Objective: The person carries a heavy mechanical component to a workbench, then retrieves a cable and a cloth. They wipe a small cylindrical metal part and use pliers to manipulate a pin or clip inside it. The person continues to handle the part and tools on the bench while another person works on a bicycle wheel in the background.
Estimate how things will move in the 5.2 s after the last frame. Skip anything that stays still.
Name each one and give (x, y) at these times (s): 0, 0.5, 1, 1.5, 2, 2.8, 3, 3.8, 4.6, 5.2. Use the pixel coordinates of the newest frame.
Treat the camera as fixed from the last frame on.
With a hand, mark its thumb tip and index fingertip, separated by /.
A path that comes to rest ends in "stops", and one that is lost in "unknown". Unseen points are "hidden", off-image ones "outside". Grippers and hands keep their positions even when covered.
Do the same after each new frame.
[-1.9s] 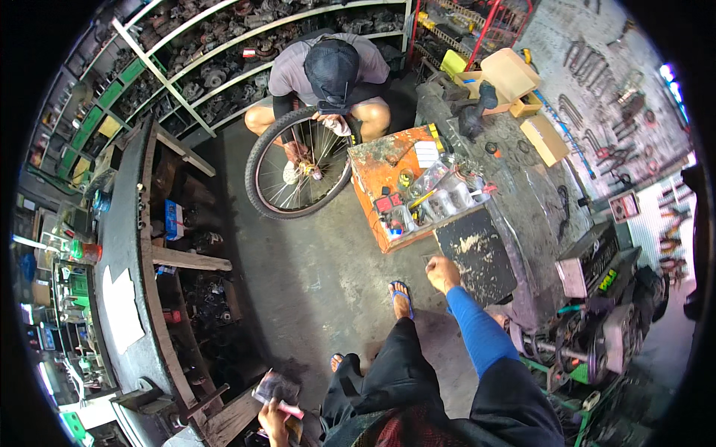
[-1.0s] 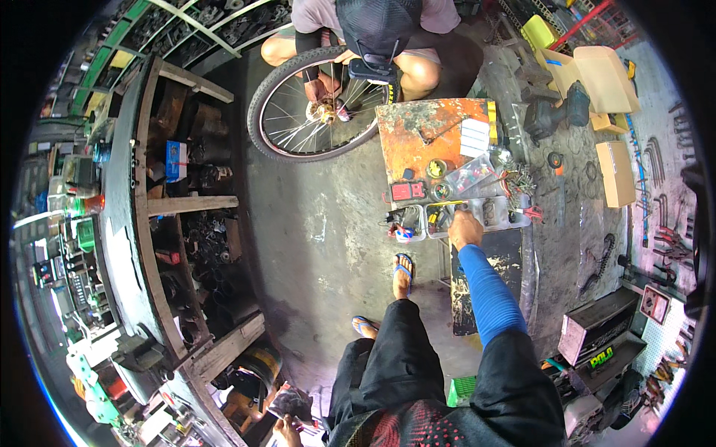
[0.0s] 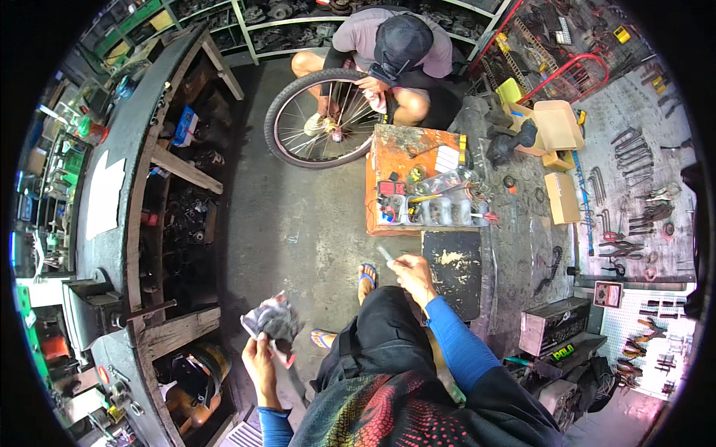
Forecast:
stained white cloth rag: (272, 324) (279, 389) (286, 370) (287, 391) (287, 366) (289, 371) (293, 396) (245, 401) outside outside
thin flat metal blade: (386, 255) hidden hidden hidden (425, 224) (430, 234) (423, 236) hidden hidden (146, 428)
left hand: (262, 336)/(270, 338) (267, 394)/(274, 401) (277, 380)/(285, 388) (278, 398)/(286, 409) (278, 375)/(286, 381) (278, 380)/(285, 384) (283, 404)/(291, 408) (248, 406)/(252, 402) outside outside
right hand: (392, 263)/(393, 267) (420, 230)/(425, 233) (422, 229)/(432, 231) (420, 230)/(426, 228) (430, 237)/(428, 241) (430, 242)/(433, 246) (425, 236)/(430, 241) (263, 404)/(258, 398) (150, 429)/(151, 427) (148, 423)/(147, 421)

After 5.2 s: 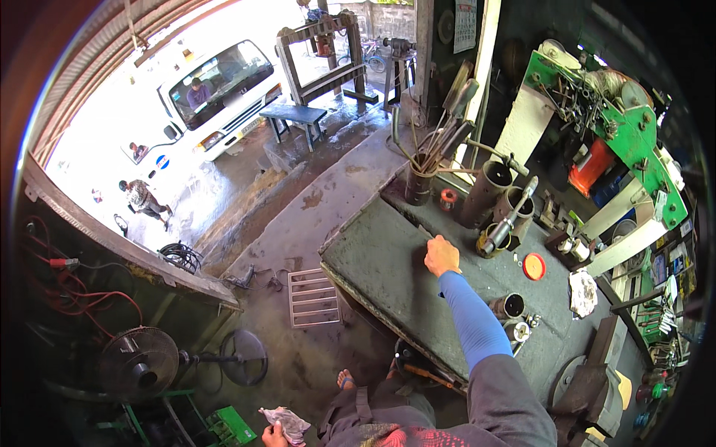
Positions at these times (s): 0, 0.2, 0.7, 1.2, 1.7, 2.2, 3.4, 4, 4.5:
stained white cloth rag: (288, 425) (289, 405) (342, 336) (359, 366) (365, 418) (446, 423) (502, 376) (503, 378) (517, 365)
thin flat metal blade: (426, 234) (428, 234) hidden hidden hidden hidden (514, 334) hidden hidden
left hand: (280, 421)/(282, 423) (280, 401)/(280, 402) (333, 336)/(338, 340) (363, 362)/(366, 358) (366, 423)/(371, 414) (438, 430)/(438, 421) (511, 358)/(500, 369) (509, 366)/(506, 370) (528, 342)/(514, 347)
right hand: (432, 254)/(433, 250) (432, 255)/(435, 250) (363, 326)/(364, 324) (370, 354)/(367, 350) (379, 419)/(382, 414) (461, 435)/(462, 431) (505, 375)/(496, 376) (509, 382)/(502, 379) (512, 369)/(514, 362)

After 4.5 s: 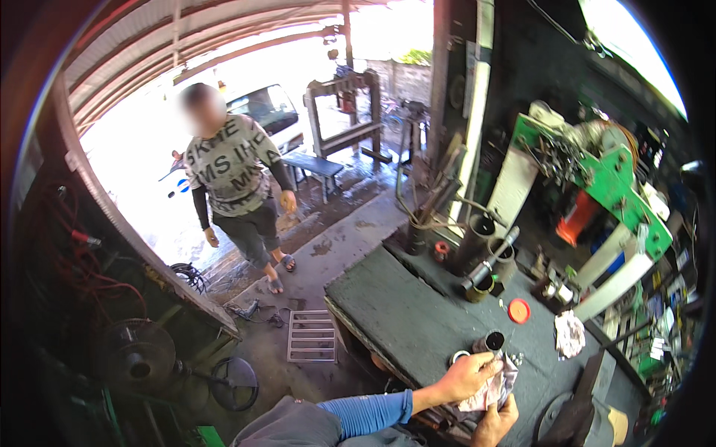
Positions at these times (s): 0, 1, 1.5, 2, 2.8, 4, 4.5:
stained white cloth rag: (492, 387) (466, 420) (444, 401) (463, 432) (472, 413) (461, 401) (458, 407)
thin flat metal blade: hidden (489, 396) (502, 405) (505, 405) (499, 375) hidden (487, 394)
left hand: (501, 363)/(489, 370) (480, 404)/(464, 410) (451, 380)/(438, 393) (483, 413)/(473, 417) (490, 394)/(488, 396) (480, 384)/(475, 392) (473, 390)/(469, 397)
right hand: (488, 390)/(489, 385) (493, 392)/(489, 400) (523, 394)/(519, 396) (521, 394)/(518, 402) (487, 411)/(489, 402) (461, 417)/(460, 419) (474, 425)/(470, 428)

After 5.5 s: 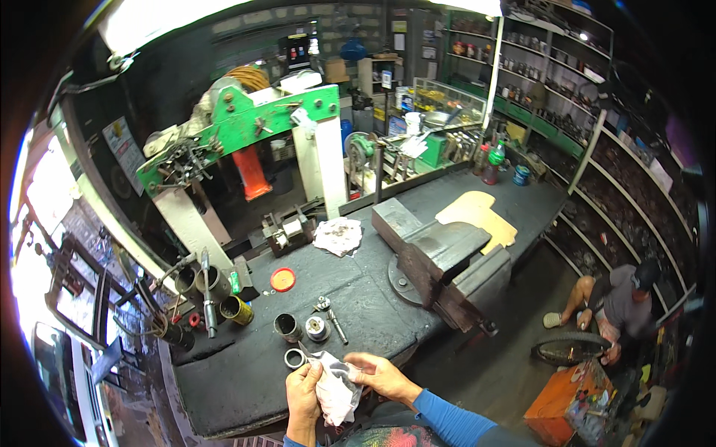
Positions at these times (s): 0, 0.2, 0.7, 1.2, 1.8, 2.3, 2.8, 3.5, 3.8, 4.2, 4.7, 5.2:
stained white cloth rag: (337, 388) (341, 387) (334, 401) (348, 407) (320, 376) (332, 372) (271, 354) (276, 365) (317, 372) (319, 374) stops
left hand: (317, 364)/(325, 367) (320, 362)/(325, 371) (333, 371)/(333, 374) (348, 386)/(347, 387) (289, 362)/(304, 356) (323, 359)/(329, 361) (261, 337)/(270, 336) (255, 351)/(269, 356) (305, 373)/(315, 368) (309, 373)/(314, 369) (313, 376)/(315, 375) (304, 361)/(312, 363)
right hand: (349, 369)/(347, 367) (344, 363)/(347, 373) (333, 360)/(335, 358) (370, 318)/(371, 321) (337, 362)/(332, 346) (342, 376)/(344, 372) (356, 368)/(368, 378) (352, 369)/(362, 379) (320, 386)/(321, 377) (332, 376)/(331, 376) (335, 389)/(335, 383) (339, 387)/(336, 385)

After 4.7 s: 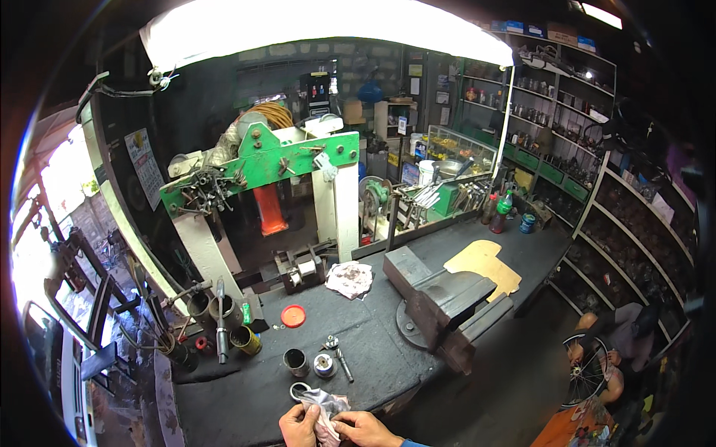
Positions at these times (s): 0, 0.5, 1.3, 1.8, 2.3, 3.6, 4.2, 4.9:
stained white cloth rag: (326, 411) (322, 412) (328, 414) (310, 429) (335, 443) (331, 445) (346, 438) (340, 429)
left hand: (315, 409)/(317, 409) (308, 395)/(316, 398) (316, 395)/(329, 401) (299, 408)/(305, 416) (331, 421)/(330, 431) (333, 425)/(331, 435) (351, 414)/(352, 417) (337, 407)/(339, 412)
right hand: (336, 423)/(336, 417) (342, 421)/(338, 419) (339, 406)/(341, 412) (325, 414)/(326, 414) (326, 398)/(322, 397) (357, 380)/(357, 384) (355, 405)/(353, 402) (354, 421)/(352, 420)

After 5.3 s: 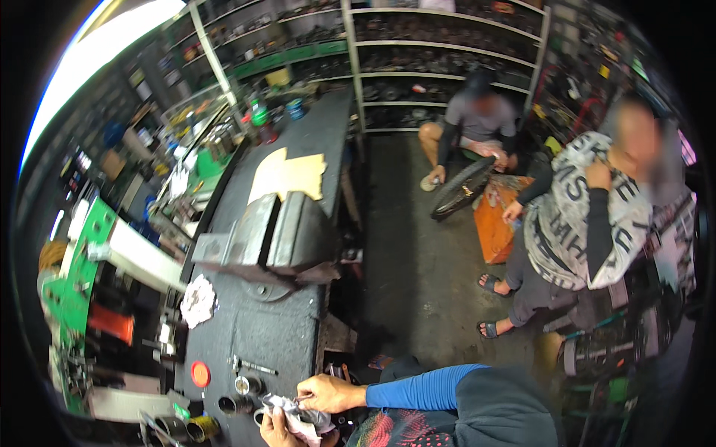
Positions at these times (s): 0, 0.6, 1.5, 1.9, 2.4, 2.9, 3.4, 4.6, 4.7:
stained white cloth rag: (300, 420) (368, 416) (538, 433) (573, 441) (595, 410) (601, 367) (631, 359) stops
thin flat metal blade: (300, 399) (386, 412) (546, 424) (565, 437) (574, 414) hidden hidden (629, 350) (627, 349)
left hand: (278, 407)/(280, 400) (358, 404)/(364, 401) (547, 414)/(546, 418) (582, 430)/(574, 435) (602, 397)/(596, 402) (605, 356)/(600, 363) (634, 348)/(630, 354) (634, 350)/(625, 355) (633, 350)/(624, 356)
right hand: (301, 407)/(305, 400) (380, 421)/(382, 416) (545, 431)/(543, 431) (565, 442)/(561, 440) (574, 422)/(570, 422) outside (556, 443)/(552, 443) (633, 340)/(630, 343) (631, 339)/(628, 343)

